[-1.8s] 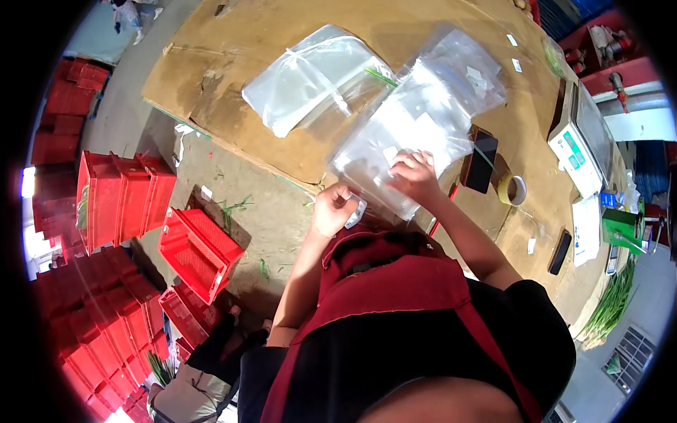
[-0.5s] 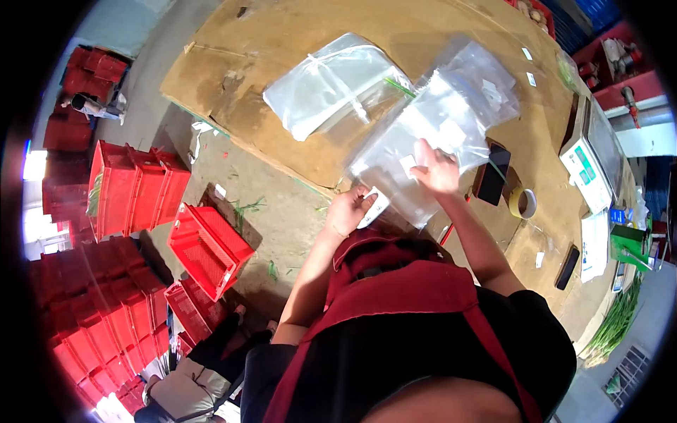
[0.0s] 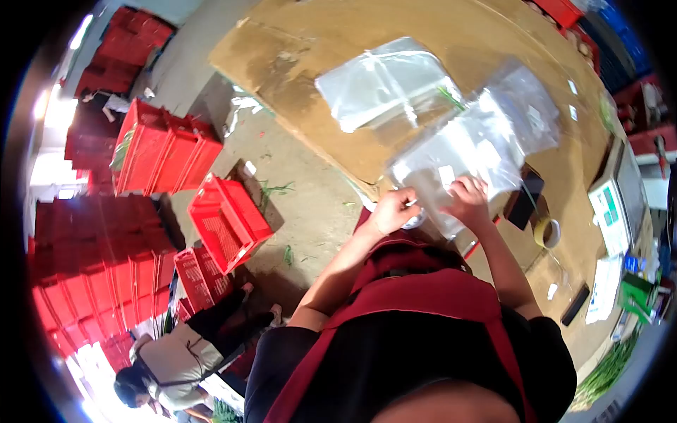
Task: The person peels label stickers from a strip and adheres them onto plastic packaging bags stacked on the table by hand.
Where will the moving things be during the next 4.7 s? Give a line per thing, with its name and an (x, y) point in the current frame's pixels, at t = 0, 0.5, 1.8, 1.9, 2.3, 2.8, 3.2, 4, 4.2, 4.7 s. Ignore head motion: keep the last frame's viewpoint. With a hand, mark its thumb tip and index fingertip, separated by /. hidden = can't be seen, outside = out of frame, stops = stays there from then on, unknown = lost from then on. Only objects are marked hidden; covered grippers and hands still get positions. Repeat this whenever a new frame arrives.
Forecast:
strip of white label stickers: (415, 219) (413, 213) (416, 204) (423, 207) (408, 213) (410, 211) (421, 206) (418, 216) (415, 214) (413, 204)
clear plastic bag: (450, 176) (487, 147) (498, 146) (498, 146) hidden hidden hidden hidden hidden hidden
clear plastic bag: hidden hidden (452, 175) (452, 175) (452, 175) (488, 147) (501, 148) hidden hidden hidden
clear plastic bag: hidden hidden hidden hidden hidden hidden (449, 176) (452, 172) (455, 170) (499, 146)
left hand: (418, 207)/(412, 205) (415, 204)/(413, 205) (416, 206)/(416, 196) (428, 214)/(432, 203) (411, 205)/(407, 205) (413, 199)/(409, 199) (423, 208)/(424, 200) (419, 201)/(414, 203) (418, 203)/(411, 203) (411, 195)/(409, 197)
right hand: (447, 199)/(455, 195) (522, 171)/(526, 164) (496, 177)/(501, 169) (435, 215)/(436, 206) (447, 185)/(457, 177) (511, 163)/(510, 163) (532, 167)/(537, 162) (452, 196)/(459, 187) (456, 193)/(462, 191) (531, 170)/(533, 163)

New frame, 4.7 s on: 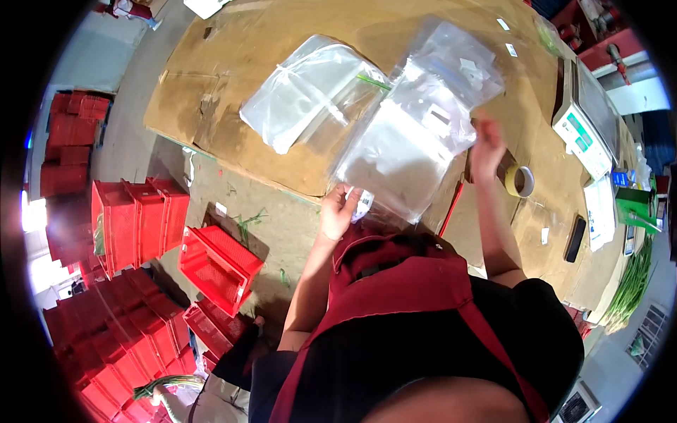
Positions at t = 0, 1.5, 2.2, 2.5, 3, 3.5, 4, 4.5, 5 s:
strip of white label stickers: (363, 204) (370, 218) (367, 228) (359, 227) (380, 213) (366, 224) (372, 222) stops
clear plastic bag: (391, 162) (396, 158) (399, 158) (431, 122) stops
white label sticker: hidden hidden hidden hidden (385, 198) (396, 167) stops
left hand: (359, 196)/(357, 199) (370, 209)/(362, 211) (366, 216)/(360, 219) (360, 211)/(357, 218) (382, 212)/(379, 209) (366, 214)/(360, 217) (372, 213)/(365, 215) stops
right hand: (476, 127)/(476, 120) (400, 182)/(405, 176) (403, 173)/(404, 173) (504, 123)/(504, 123) (393, 206)/(395, 200) (425, 147)/(433, 128) (457, 136)/(461, 131) (448, 149)/(450, 148) (444, 151)/(450, 139)

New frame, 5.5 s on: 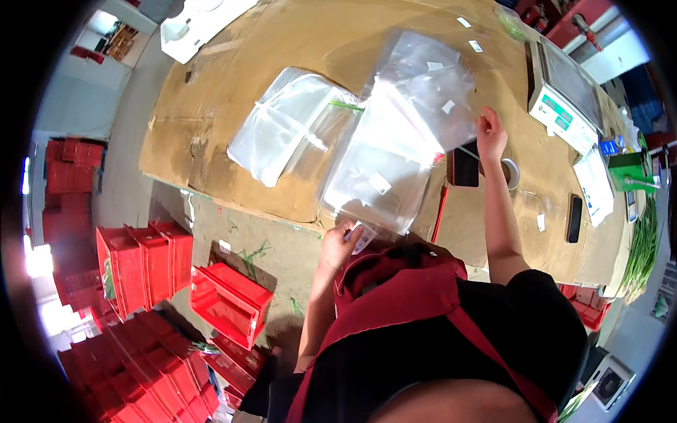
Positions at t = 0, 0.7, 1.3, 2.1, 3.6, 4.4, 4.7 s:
strip of white label stickers: (363, 237) (368, 234) (364, 229) (364, 230) (344, 238) (362, 233) (360, 236)
yellow tape roll: (509, 174) (509, 174) (509, 174) (500, 174) (476, 114) stops
black smartphone with reddish case: (464, 164) (464, 164) (464, 164) (464, 164) (492, 153) stops
clear plastic bag: (432, 106) (428, 76) hidden hidden hidden hidden hidden
left hand: (361, 230)/(357, 233) (367, 227)/(362, 229) (362, 222)/(359, 227) (366, 220)/(360, 224) (330, 227)/(330, 233) (354, 224)/(354, 227) (352, 224)/(353, 228)
right hand: (479, 122)/(483, 110) (416, 157)/(445, 129) (446, 94)/(445, 98) (495, 173)/(501, 161) (473, 140)/(473, 130) (393, 201)/(397, 194) (397, 197)/(400, 191)

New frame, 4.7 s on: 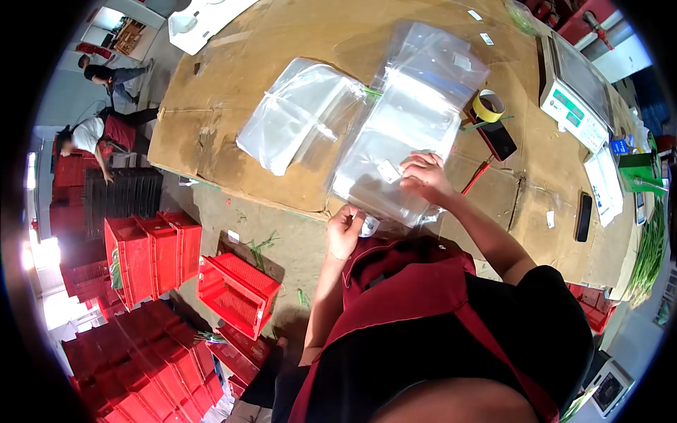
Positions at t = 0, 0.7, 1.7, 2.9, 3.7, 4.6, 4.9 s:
strip of white label stickers: (368, 226) (369, 236) (385, 218) (368, 227) stops
clear plastic bag: hidden hidden (399, 162) (434, 112) hidden hidden hidden
left hand: (361, 214)/(362, 218) (364, 224)/(363, 229) (386, 219)/(383, 209) (363, 215)/(362, 219) (367, 222)/(366, 223) (366, 216)/(366, 217) (363, 217)/(362, 221)
right hand: (406, 188)/(409, 182) (406, 185)/(405, 185) (424, 178)/(428, 168) (466, 117)/(473, 107) (401, 182)/(403, 174) (393, 164)/(398, 151) (404, 187)/(406, 177)

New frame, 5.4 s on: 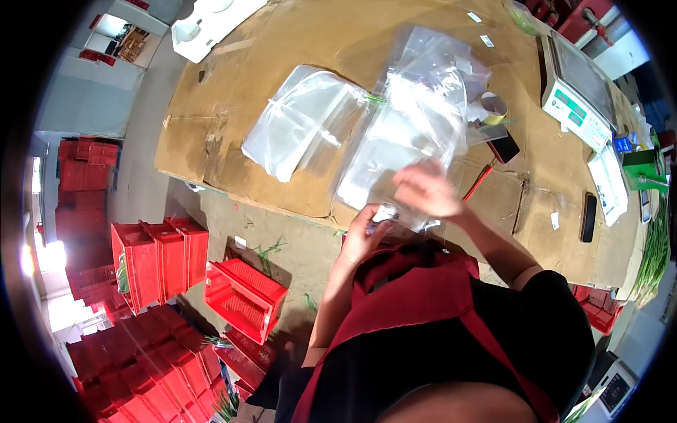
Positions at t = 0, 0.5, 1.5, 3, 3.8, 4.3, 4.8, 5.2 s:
strip of white label stickers: (382, 218) (372, 230) (378, 234) (380, 219) (370, 240) (377, 224) (372, 223) (371, 223)
clear plastic bag: hidden hidden hidden (384, 173) (394, 166) (432, 96) hidden hidden
left hand: (387, 222)/(384, 212) (370, 223)/(371, 224) (375, 223)/(374, 222) (381, 221)/(380, 214) (369, 229)/(365, 235) (383, 223)/(383, 216) (378, 224)/(378, 217) (370, 215)/(370, 207)
right hand: (410, 193)/(415, 186) (401, 171)/(402, 149) (393, 186)/(398, 178) (387, 210)/(388, 207) (414, 171)/(416, 172) (398, 210)/(397, 201) (380, 220)/(381, 215) (377, 213)/(377, 206)

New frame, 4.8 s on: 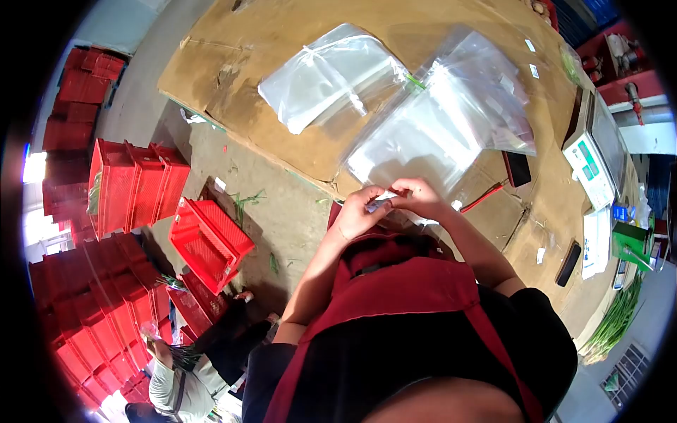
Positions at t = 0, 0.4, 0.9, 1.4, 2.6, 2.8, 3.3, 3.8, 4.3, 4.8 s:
clear plastic bag: (410, 151) (410, 151) (412, 153) (475, 104) hidden hidden hidden hidden hidden hidden
clear plastic bag: hidden hidden hidden (407, 157) (411, 152) (411, 154) (488, 100) hidden hidden hidden
left hand: (386, 206)/(388, 199) (382, 195)/(384, 187) (382, 200)/(377, 198) (370, 192)/(370, 196) (383, 201)/(378, 202) (380, 204)/(378, 204) (396, 203)/(396, 192) (387, 199)/(386, 194) (384, 202)/(378, 198) (389, 200)/(384, 201)
right hand: (390, 202)/(390, 198) (389, 194)/(391, 188) (422, 158)/(429, 144) (444, 161)/(444, 156) (422, 179)/(426, 174) (423, 179)/(426, 176) (455, 170)/(463, 160) (397, 194)/(398, 188) (422, 155)/(429, 152) (418, 177)/(423, 172)

